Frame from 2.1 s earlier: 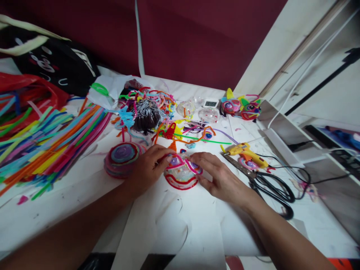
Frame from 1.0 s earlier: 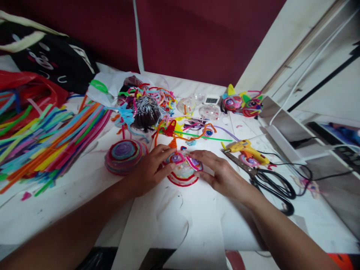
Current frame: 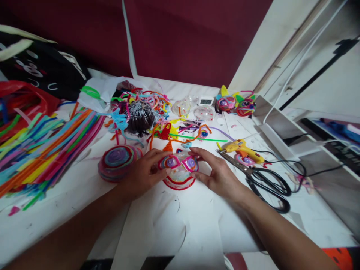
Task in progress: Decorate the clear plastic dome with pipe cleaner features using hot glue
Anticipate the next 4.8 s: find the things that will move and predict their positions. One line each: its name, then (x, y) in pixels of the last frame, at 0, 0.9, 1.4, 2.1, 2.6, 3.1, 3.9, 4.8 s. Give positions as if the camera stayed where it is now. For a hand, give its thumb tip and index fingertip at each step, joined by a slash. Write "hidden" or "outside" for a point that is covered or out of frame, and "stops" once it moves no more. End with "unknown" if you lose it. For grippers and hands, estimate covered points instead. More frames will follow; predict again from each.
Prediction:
pink and purple pipe cleaner eye: (169, 163) (170, 163) (169, 163) (169, 163) (168, 166) (165, 172) (172, 198) (177, 197)
pink and purple pipe cleaner eye: (190, 164) (189, 164) (189, 163) (191, 163) (194, 155) (184, 155) (176, 166) (171, 165)
left hand: (170, 169)/(174, 156) (171, 169)/(174, 156) (170, 169)/(173, 155) (171, 170)/(172, 154) (171, 171)/(174, 157) (171, 178)/(176, 157) (173, 171)/(167, 172) (167, 163)/(162, 166)
right hand: (193, 173)/(190, 149) (193, 173)/(189, 149) (192, 174)/(187, 152) (192, 172)/(188, 150) (189, 164)/(191, 148) (174, 157)/(183, 149) (173, 168)/(182, 163) (187, 201)/(193, 200)

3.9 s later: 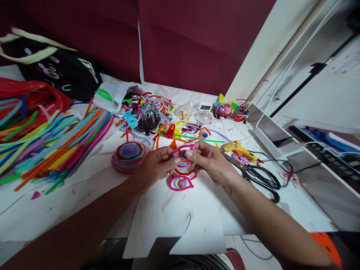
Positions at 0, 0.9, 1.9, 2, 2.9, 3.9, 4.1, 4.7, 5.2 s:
pink and purple pipe cleaner eye: (181, 183) (183, 185) (197, 158) (197, 158) (199, 156) (197, 156) stops
pink and purple pipe cleaner eye: (184, 155) (179, 157) stops
left hand: (182, 160)/(176, 162) (176, 155)/(171, 158) (176, 155)/(173, 151) (176, 155)/(173, 151) (179, 163)/(173, 152) (177, 160)/(175, 151) (177, 161)/(177, 151) (177, 162)/(179, 150) (178, 160)/(182, 152)
right hand: (185, 154)/(189, 154) (193, 188)/(197, 188) (189, 152)/(193, 154) (190, 152)/(192, 155) (197, 164)/(194, 144) (197, 165)/(189, 154) stops

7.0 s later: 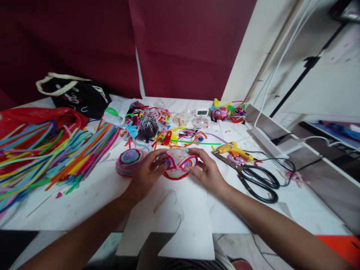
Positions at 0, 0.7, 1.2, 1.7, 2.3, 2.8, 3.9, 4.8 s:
clear plastic dome with red pipe cleaner mouth: (177, 162) (181, 153) stops
left hand: (169, 164)/(167, 151) (171, 160)/(168, 145) (169, 162)/(167, 148) (168, 161)/(170, 147) (168, 160)/(172, 146) (168, 161)/(172, 145) (168, 160)/(172, 145) (167, 159)/(168, 143)
right hand: (186, 168)/(188, 152) (188, 165)/(193, 144) (190, 167)/(194, 146) (189, 165)/(192, 145) (190, 165)/(190, 146) (191, 163)/(189, 146) (190, 163)/(186, 146) (189, 164)/(199, 138)

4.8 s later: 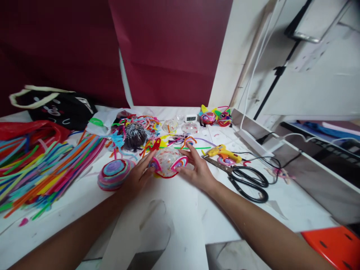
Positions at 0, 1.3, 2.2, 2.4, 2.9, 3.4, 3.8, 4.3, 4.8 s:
left hand: (155, 167)/(156, 150) (157, 165)/(155, 151) (160, 160)/(163, 152) (160, 160)/(164, 153) (161, 160)/(164, 153) (158, 161)/(162, 152) (157, 161)/(162, 153) (157, 163)/(166, 152) (157, 164)/(167, 154)
right hand: (177, 171)/(186, 143) (180, 164)/(177, 149) (179, 161)/(176, 154) stops

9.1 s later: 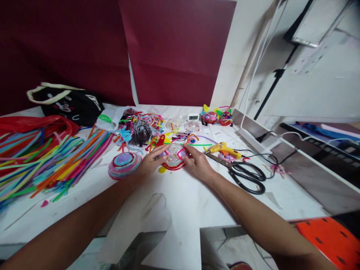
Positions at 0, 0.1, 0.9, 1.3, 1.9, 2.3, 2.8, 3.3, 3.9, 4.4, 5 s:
pink and purple pipe cleaner eye: (182, 154) (182, 153) (183, 153) (182, 153) (182, 154) (182, 154) (182, 155) (183, 155) (184, 157) (186, 158) (191, 158)
left hand: (168, 155)/(170, 145) (168, 155)/(169, 144) (169, 156)/(165, 141) (170, 155)/(165, 139) (169, 156)/(164, 139) (169, 157)/(164, 139) (169, 158)/(162, 139) (169, 160)/(162, 140) (169, 161)/(161, 141) (171, 163)/(160, 140) (173, 167)/(161, 141)
right hand: (182, 157)/(181, 144) (182, 156)/(182, 142) (182, 156)/(186, 146) (181, 157)/(184, 145) (181, 158)/(184, 146) (181, 158)/(184, 146) (182, 158)/(184, 146) (183, 159)/(185, 147) (183, 160)/(185, 148) (186, 161)/(187, 150) (190, 162)/(190, 150)

